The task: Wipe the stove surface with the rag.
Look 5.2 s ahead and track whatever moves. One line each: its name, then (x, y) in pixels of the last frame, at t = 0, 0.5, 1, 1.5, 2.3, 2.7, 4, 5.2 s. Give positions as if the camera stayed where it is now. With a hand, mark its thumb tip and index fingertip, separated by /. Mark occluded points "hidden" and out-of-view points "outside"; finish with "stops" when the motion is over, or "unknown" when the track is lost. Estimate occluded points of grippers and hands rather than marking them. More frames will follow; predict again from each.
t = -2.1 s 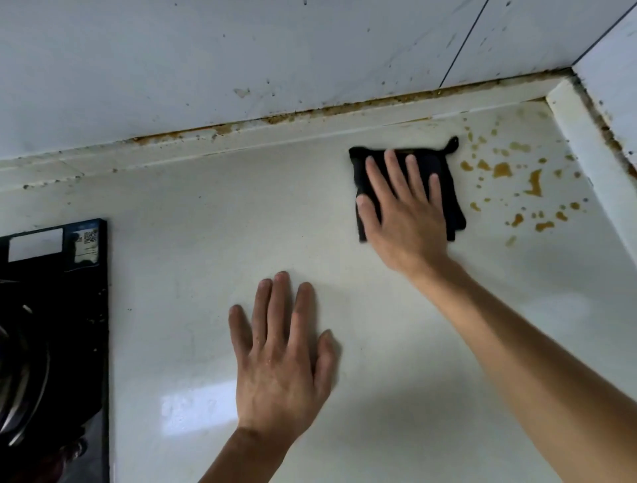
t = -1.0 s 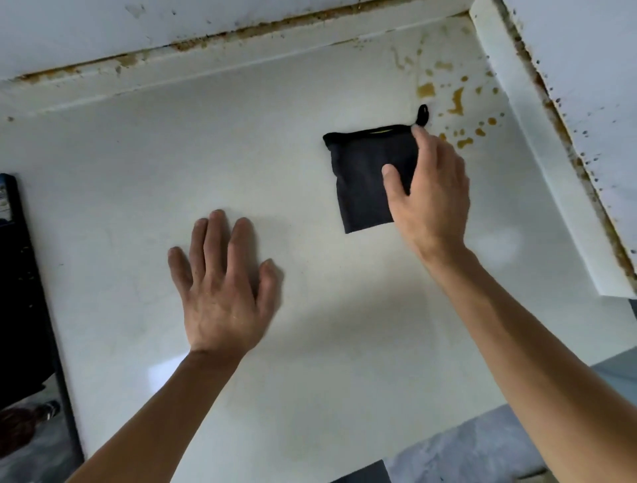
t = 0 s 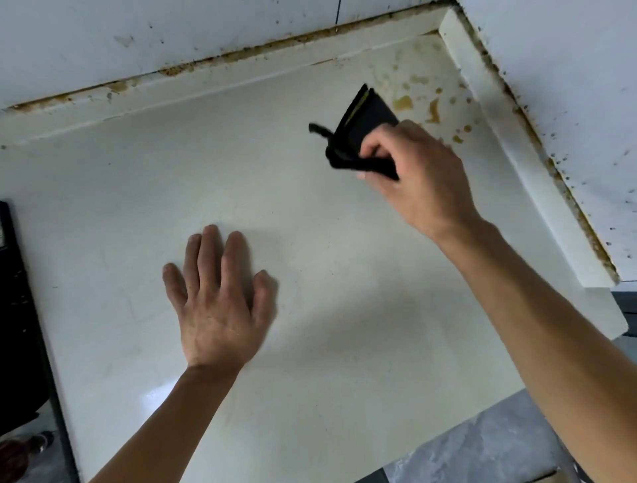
dark gray and yellow rag: (366, 137) (375, 176) (439, 114) (434, 87) (454, 108) (425, 64) (384, 90) (395, 75)
left hand: (254, 276)/(229, 241) (283, 235)/(259, 195) (341, 207)/(321, 179) (344, 207)/(320, 174) stops
right hand: (362, 172)/(369, 152) (333, 191)/(343, 149) (401, 127)/(425, 82) (401, 96)/(424, 53) (421, 113)/(450, 75) (397, 59)/(437, 33) (354, 107)/(369, 60) (363, 85)/(388, 47)

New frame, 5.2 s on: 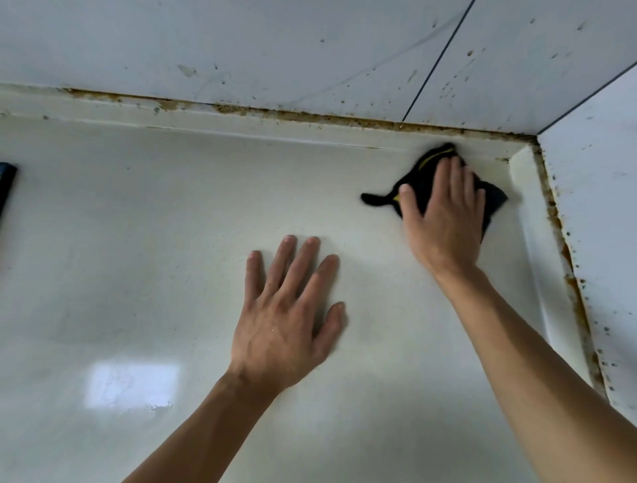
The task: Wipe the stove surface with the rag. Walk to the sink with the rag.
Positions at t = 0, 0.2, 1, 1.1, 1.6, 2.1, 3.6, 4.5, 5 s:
dark gray and yellow rag: (445, 189) (419, 187) (387, 259) (389, 294) outside outside outside outside outside
left hand: (337, 303)/(325, 257) (335, 302)/(323, 258) (315, 319)/(317, 287) (307, 358)/(314, 333) outside outside outside unknown
right hand: (407, 186)/(448, 159) (383, 174)/(423, 153) (392, 258)/(382, 245) (411, 298)/(395, 281) outside outside outside outside outside

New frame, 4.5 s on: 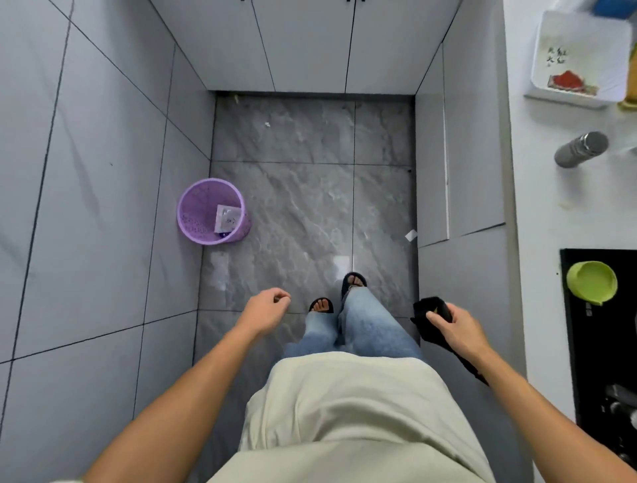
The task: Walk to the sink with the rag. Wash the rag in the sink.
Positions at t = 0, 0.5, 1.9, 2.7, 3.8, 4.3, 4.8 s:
dark gray and yellow rag: (434, 324) (438, 225) outside outside outside outside outside
left hand: (285, 302)/(291, 304) (291, 204)/(298, 209) outside outside outside outside outside
right hand: (429, 316)/(428, 318) (433, 219)/(435, 225) outside outside outside outside outside

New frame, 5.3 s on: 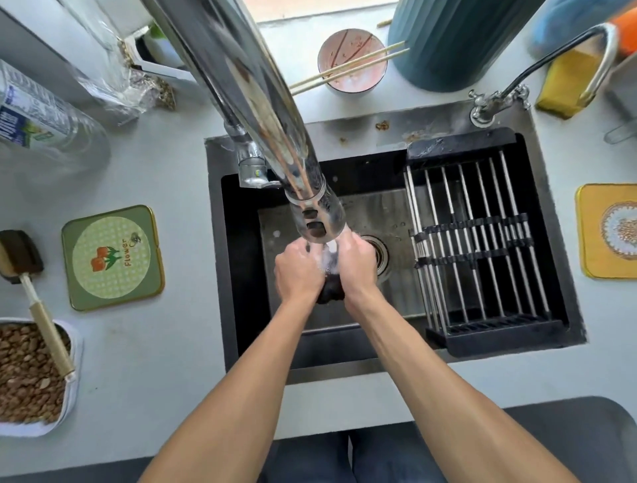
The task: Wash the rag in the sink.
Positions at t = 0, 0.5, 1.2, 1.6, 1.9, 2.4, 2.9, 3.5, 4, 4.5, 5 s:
dark gray and yellow rag: (330, 275) (340, 262) (341, 280) (336, 266) (340, 262) (342, 268) (343, 283) (340, 271) (353, 270) (350, 273) (337, 277)
left hand: (312, 241)/(318, 256) (312, 238)/(317, 260) (328, 234)/(333, 256) (299, 230)/(307, 257) (347, 251)/(346, 260) (324, 237)/(340, 254) (328, 241)/(331, 255) (320, 240)/(331, 262) (343, 234)/(350, 263) (335, 235)/(344, 264) (311, 238)/(331, 248)
right hand: (337, 224)/(322, 244) (352, 217)/(332, 229) (340, 233)/(322, 248) (359, 242)/(351, 253) (349, 236)/(325, 257) (361, 232)/(339, 245) (340, 240)/(325, 257) (346, 220)/(329, 244) (357, 224)/(340, 245) (351, 236)/(329, 252) (352, 245)/(340, 260)

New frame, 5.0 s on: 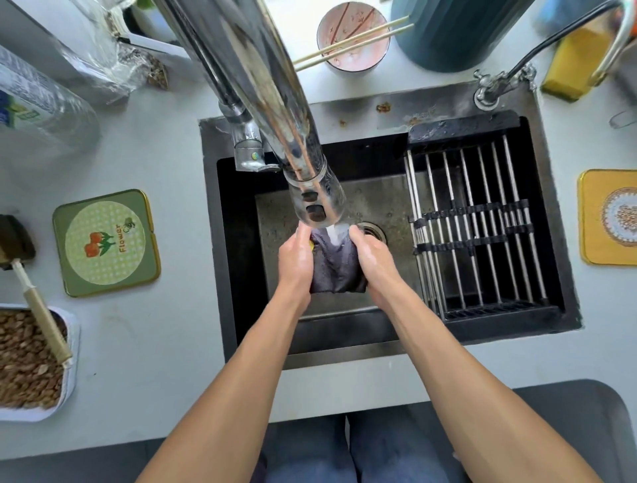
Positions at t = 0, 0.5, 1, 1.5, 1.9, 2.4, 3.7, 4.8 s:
dark gray and yellow rag: (335, 262) (335, 265) (329, 264) (327, 264) (323, 242) (342, 249) (315, 250) (342, 240)
left hand: (309, 223)/(329, 233) (325, 225)/(344, 235) (346, 261)/(346, 255) (318, 249)/(331, 246) (268, 240)/(281, 232) (330, 251)/(334, 226) (307, 239)/(308, 232) (313, 226)/(325, 226)
right hand: (351, 230)/(339, 245) (326, 221)/(305, 239) (325, 240)/(312, 249) (325, 241)/(306, 247) (364, 245)/(360, 238) (359, 253)/(353, 241) (339, 261)/(340, 234) (361, 205)/(349, 212)

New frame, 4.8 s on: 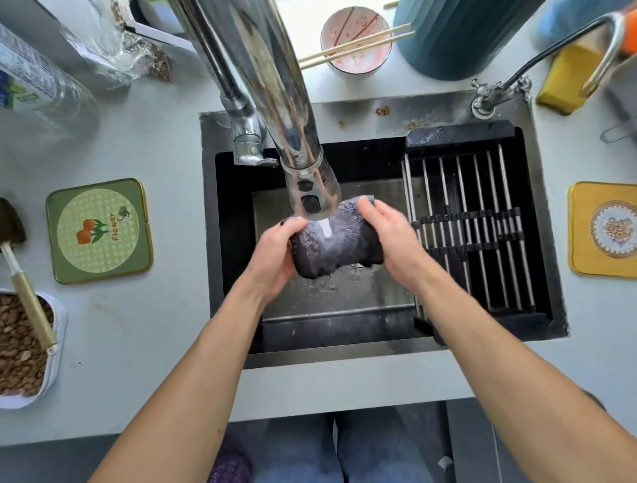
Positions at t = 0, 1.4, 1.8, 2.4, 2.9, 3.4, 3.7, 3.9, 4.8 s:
dark gray and yellow rag: (336, 239) (340, 248) (343, 250) (327, 245) (328, 252) (334, 247) (330, 258) (331, 255) (324, 267)
left hand: (309, 223)/(321, 225) (342, 228)/(342, 256) (333, 227)/(337, 255) (332, 223)/(335, 244) (311, 229)/(312, 234) (346, 268)/(356, 266) (314, 225)/(332, 242) (302, 220)/(309, 232) (298, 227)/(302, 253)
right hand: (357, 205)/(344, 211) (349, 222)/(331, 240) (354, 212)/(332, 239) (334, 227)/(321, 242) (353, 223)/(345, 237) (339, 233)/(331, 244) (351, 230)/(334, 238) (352, 222)/(337, 232) (333, 223)/(310, 240)

